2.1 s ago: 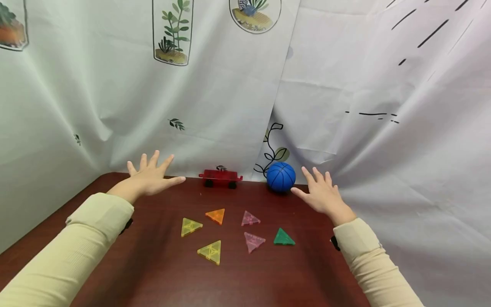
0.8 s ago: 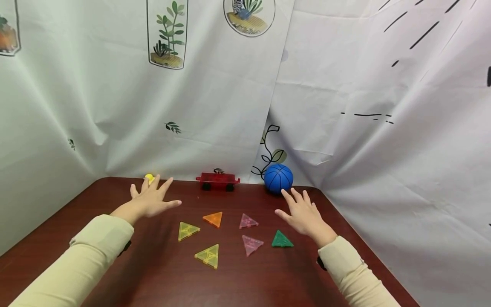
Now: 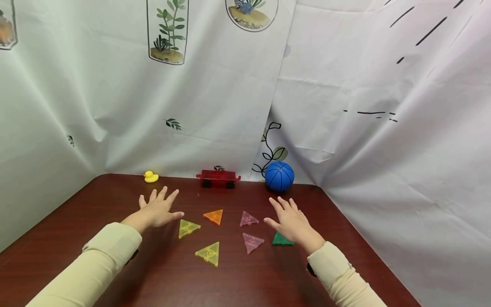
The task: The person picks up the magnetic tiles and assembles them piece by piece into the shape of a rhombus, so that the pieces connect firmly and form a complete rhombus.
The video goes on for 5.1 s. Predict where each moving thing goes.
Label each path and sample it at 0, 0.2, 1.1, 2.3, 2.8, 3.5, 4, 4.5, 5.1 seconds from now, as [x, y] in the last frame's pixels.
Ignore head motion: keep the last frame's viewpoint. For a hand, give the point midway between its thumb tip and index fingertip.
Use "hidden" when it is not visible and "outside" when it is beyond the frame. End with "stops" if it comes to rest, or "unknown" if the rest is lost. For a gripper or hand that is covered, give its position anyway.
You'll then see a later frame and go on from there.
yellow triangular magnetic tile: [187, 228] [187, 228] [187, 228] [190, 227] [191, 226] [191, 226] [192, 229] [194, 237] [204, 252]
left hand: [176, 204] [177, 209] [177, 224] [181, 231] [185, 231] [185, 224] [183, 230] [186, 239] [197, 255]
right hand: [264, 211] [262, 214] [242, 227] [215, 254] [212, 265] stops

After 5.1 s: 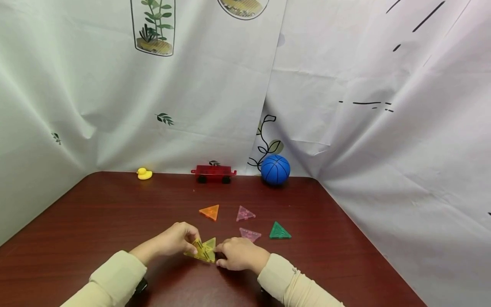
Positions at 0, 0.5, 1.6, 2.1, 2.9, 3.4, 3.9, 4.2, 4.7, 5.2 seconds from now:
orange triangular magnetic tile: [211, 211] [211, 211] [211, 211] [211, 211] [213, 213] [211, 214] [206, 213] [201, 209] [195, 211] [196, 216]
left hand: [193, 254] [195, 256] [192, 251] [193, 224] [208, 218] [206, 224] [204, 221] [198, 211] [190, 210] [190, 214]

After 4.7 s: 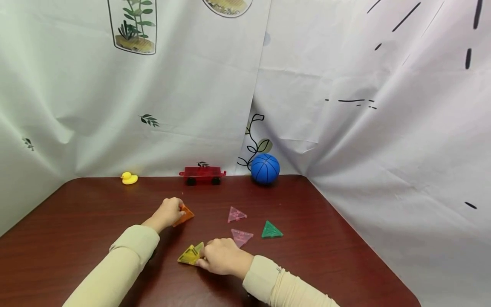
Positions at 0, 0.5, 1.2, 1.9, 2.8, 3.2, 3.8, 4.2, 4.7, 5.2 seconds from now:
yellow triangular magnetic tile: [189, 256] [191, 254] [191, 255] [191, 255] [191, 255] [191, 255] [193, 256] [200, 261] stops
orange triangular magnetic tile: [185, 215] [186, 220] [184, 234] [188, 239] [191, 240] [192, 241] [198, 243] stops
left hand: [179, 214] [180, 219] [177, 233] [182, 239] [182, 248] [180, 250] [175, 245] [178, 243] [182, 238] [198, 235]
right hand: [197, 268] [198, 267] [198, 267] [199, 267] [199, 267] [199, 266] [201, 263] [207, 257] [221, 249] [237, 240]

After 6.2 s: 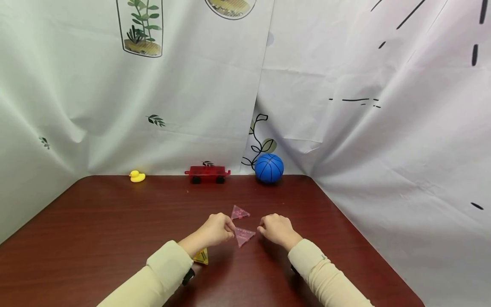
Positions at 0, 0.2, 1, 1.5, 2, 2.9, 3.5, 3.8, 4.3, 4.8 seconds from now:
green triangular magnetic tile: [271, 228] [271, 228] [271, 228] [270, 225] [271, 227] [261, 234] [251, 243] [247, 245] [247, 247] [243, 247]
left hand: [230, 237] [231, 239] [233, 243] [235, 240] [235, 241] [235, 241] [233, 246] [232, 248] stops
right hand: [256, 231] [258, 231] [262, 231] [265, 234] [265, 234] [261, 235] [253, 244] [250, 246] stops

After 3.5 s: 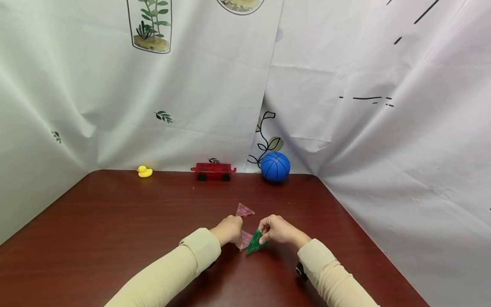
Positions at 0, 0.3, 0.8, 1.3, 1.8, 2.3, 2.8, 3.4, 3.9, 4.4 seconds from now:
left hand: [237, 244] [237, 246] [236, 247] [236, 248] [238, 244] [244, 253] [243, 251] [242, 254] stops
right hand: [257, 243] [255, 245] [253, 247] [251, 246] [251, 246] [256, 238] [254, 229] [248, 223] [247, 219] [251, 220]

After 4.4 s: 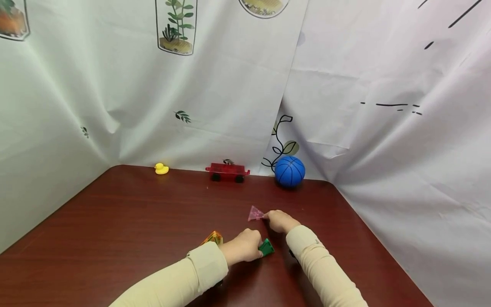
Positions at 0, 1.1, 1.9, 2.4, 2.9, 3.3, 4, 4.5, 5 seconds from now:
pink triangular magnetic tile: [255, 214] [269, 225] [275, 232] [273, 231] [277, 235] [275, 234] [271, 235] [267, 235] [266, 235]
right hand: [265, 223] [277, 235] [282, 240] [270, 233] [274, 233] [277, 233] [270, 234] [265, 236] [265, 238]

